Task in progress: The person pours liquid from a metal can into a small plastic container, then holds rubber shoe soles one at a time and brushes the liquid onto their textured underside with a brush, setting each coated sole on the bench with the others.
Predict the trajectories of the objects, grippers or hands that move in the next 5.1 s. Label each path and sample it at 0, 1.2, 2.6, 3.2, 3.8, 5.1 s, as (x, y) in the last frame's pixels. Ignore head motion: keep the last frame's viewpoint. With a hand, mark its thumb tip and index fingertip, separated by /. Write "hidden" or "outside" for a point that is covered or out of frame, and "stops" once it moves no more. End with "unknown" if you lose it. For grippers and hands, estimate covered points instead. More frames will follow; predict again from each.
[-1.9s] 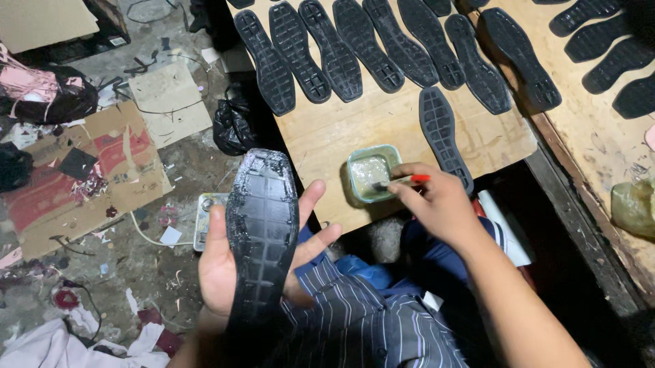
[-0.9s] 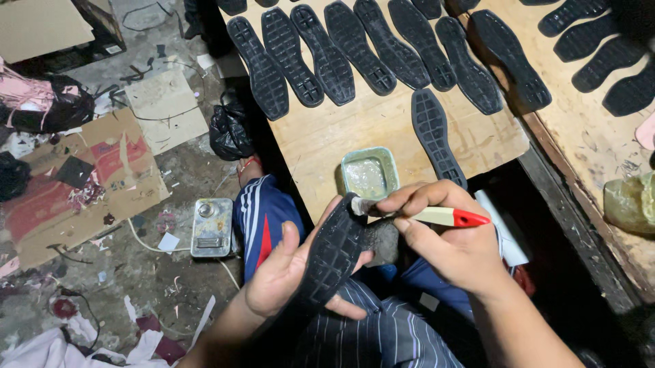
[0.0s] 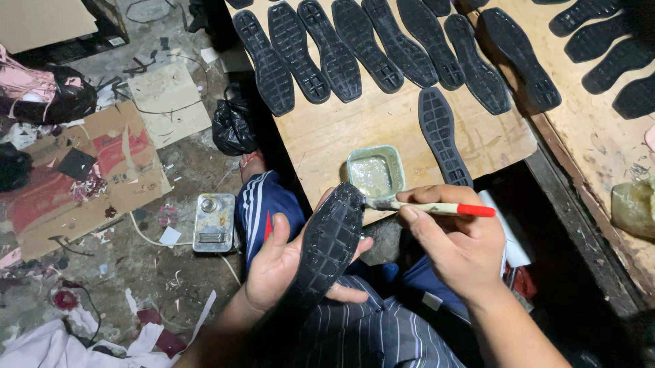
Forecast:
black rubber shoe sole: (319, 260) (337, 211) (331, 176) (314, 167) (326, 193) (302, 230)
cream brush with red tip: (430, 208) (409, 174) (377, 293) (380, 295) (419, 228) (392, 172)
left hand: (275, 213)/(337, 196) (285, 175)/(351, 174) (272, 142)/(335, 123) (252, 140)/(314, 117) (268, 170)/(337, 152) (243, 216)/(315, 188)
right hand: (411, 216)/(419, 199) (396, 184)/(392, 174) (359, 301)/(355, 281) (361, 304)/(359, 281) (392, 240)/(394, 227) (386, 182)/(392, 169)

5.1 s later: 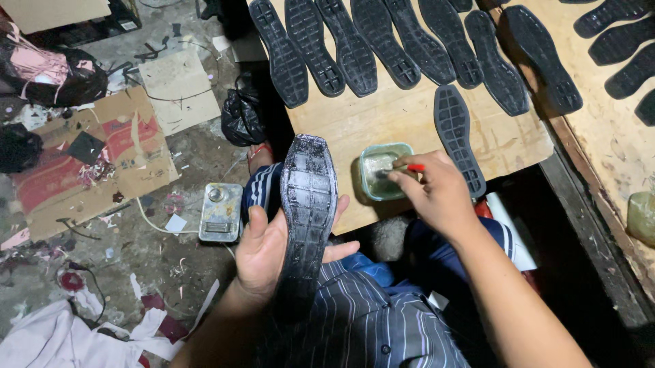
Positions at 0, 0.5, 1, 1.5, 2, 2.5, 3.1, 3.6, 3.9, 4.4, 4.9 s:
black rubber shoe sole: (307, 225) (328, 223) (331, 221) (337, 237) (332, 253) (339, 261) (342, 230) (343, 215) (347, 210) (335, 179) (314, 170)
cream brush with red tip: (400, 171) (426, 227) (401, 261) (455, 199) (457, 200) (466, 187) (380, 258) (380, 240) (413, 207) (360, 305) (412, 256)
left hand: (248, 208)/(322, 184) (280, 199)/(344, 183) (280, 192)/(347, 177) (286, 211)/(355, 191) (283, 224)/(357, 209) (298, 227)/(363, 208) (297, 190)/(361, 188) (292, 166)/(367, 159) (292, 159)/(366, 152) (273, 136)/(340, 118) (252, 137)/(317, 116)
right hand: (394, 181)/(400, 167) (417, 236)/(418, 223) (390, 266)/(391, 252) (435, 211)/(437, 197) (450, 193)/(451, 183) (449, 185)/(453, 177) (372, 253)/(375, 237) (365, 265)/(369, 245) (382, 226)/(385, 211) (369, 298)/(359, 276) (414, 256)/(410, 239)

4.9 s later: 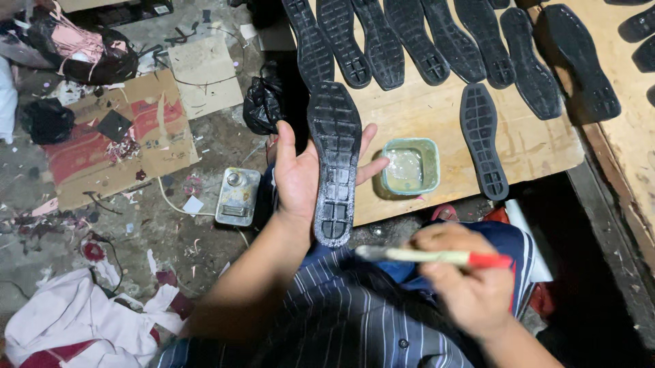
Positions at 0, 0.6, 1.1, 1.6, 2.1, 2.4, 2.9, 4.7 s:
black rubber shoe sole: (336, 164) (321, 217) (322, 200) (351, 184) (620, 322) outside outside outside
cream brush with red tip: (434, 257) (434, 191) (440, 199) stops
black rubber shoe sole: (482, 140) (482, 140) (482, 140) (482, 140) (482, 140) (482, 140) (482, 140) (381, 270)
left hand: (277, 126)/(343, 109) (294, 176)/(330, 162) (293, 176)/(321, 153) (344, 195)/(326, 140) outside outside outside (331, 241)/(357, 238)
right hand: (432, 258)/(430, 240) (423, 189)/(440, 168) (381, 252)/(383, 207) (349, 290)/(389, 224) outside outside outside (386, 262)/(375, 239)

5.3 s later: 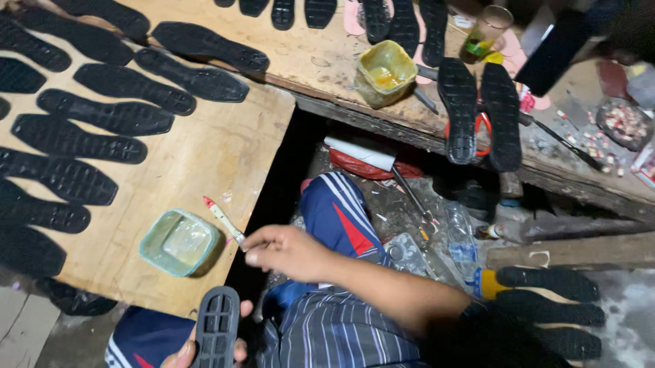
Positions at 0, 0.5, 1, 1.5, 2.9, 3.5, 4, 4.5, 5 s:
cream brush with red tip: (226, 223) (227, 203) (189, 204) (189, 225) (174, 263) (207, 232) (177, 253) (188, 268) (199, 204)
black rubber shoe sole: (216, 337) outside (194, 349) (201, 332) (148, 351) (149, 357) (135, 360) (159, 353) (164, 360)
left hand: (189, 342)/(232, 289) (175, 334)/(193, 298) (193, 297)/(208, 272) (191, 284)/(210, 254) (199, 328)/(182, 250) (194, 337)/(181, 259) (178, 339)/(176, 258) (177, 328)/(179, 269) (179, 336)/(175, 281)
right hand: (252, 257)/(245, 249) (239, 210)/(239, 184) (216, 203)/(209, 192) (218, 220)/(205, 217) (227, 254)/(221, 238) (238, 225)/(238, 211) (239, 245)/(230, 237) (241, 260)/(232, 250) (223, 204)/(215, 195)

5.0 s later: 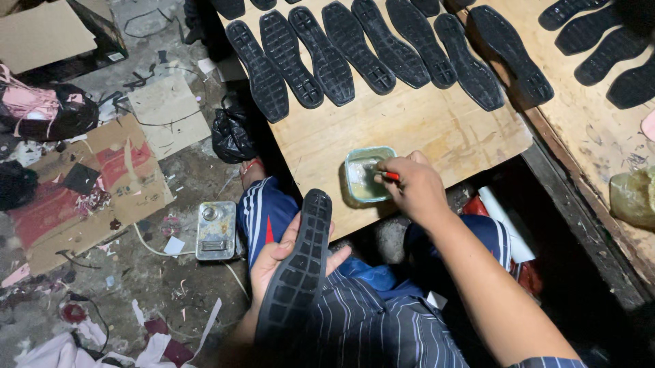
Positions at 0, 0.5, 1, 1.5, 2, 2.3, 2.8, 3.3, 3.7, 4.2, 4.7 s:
cream brush with red tip: (384, 174) (391, 178) (421, 207) (417, 234) (420, 251) (411, 262) (420, 266) (417, 244) (403, 274) (386, 305) (384, 184)
black rubber shoe sole: (299, 269) (299, 261) (297, 250) (320, 256) (316, 240) (324, 230) (321, 210) (330, 198) (319, 181) (316, 176) (325, 226)
left hand: (287, 248)/(309, 207) (287, 236)/(305, 215) (278, 239)/(314, 196) (292, 261)/(343, 202) (284, 239)/(334, 189) (291, 244)/(337, 180) (289, 222)/(330, 163) (295, 218)/(337, 150) (287, 199)/(308, 135) (289, 195)/(296, 132) (307, 225)/(313, 186)
right hand: (378, 181)/(381, 170) (384, 185)/(387, 177) (420, 206)/(417, 199) (408, 243)/(412, 231) (410, 265)/(410, 250) (400, 270)/(402, 257) (408, 277)/(407, 263) (407, 262)/(408, 247) (396, 293)/(392, 272) (374, 313)/(371, 296) (377, 191)/(382, 179)

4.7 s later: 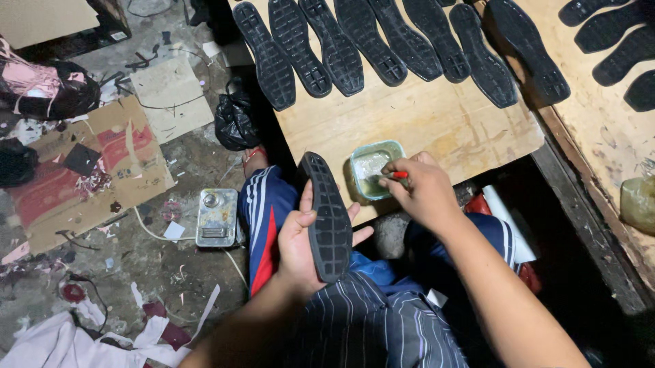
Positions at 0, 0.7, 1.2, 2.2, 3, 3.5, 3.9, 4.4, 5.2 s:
cream brush with red tip: (390, 176) (416, 180) (405, 210) (387, 273) (402, 240) (388, 240) (409, 220) (404, 232) (382, 173)
black rubber shoe sole: (329, 217) (317, 202) (335, 177) (337, 171) (346, 185) (354, 199) (353, 208) (349, 223) (293, 229)
left hand: (311, 214)/(318, 176) (294, 201)/(307, 162) (309, 168)/(324, 132) (311, 152)/(330, 120) (299, 163)/(348, 126) (291, 170)/(360, 142) (291, 181)/(363, 162) (285, 200)/(361, 182) (229, 215)/(298, 184)
right hand: (383, 183)/(388, 171) (411, 185)/(414, 174) (402, 218)/(402, 201) (384, 283)/(377, 269) (395, 252)/(393, 235) (380, 261)/(377, 242) (396, 233)/(395, 216) (397, 241)/(394, 226) (375, 181)/(378, 173)

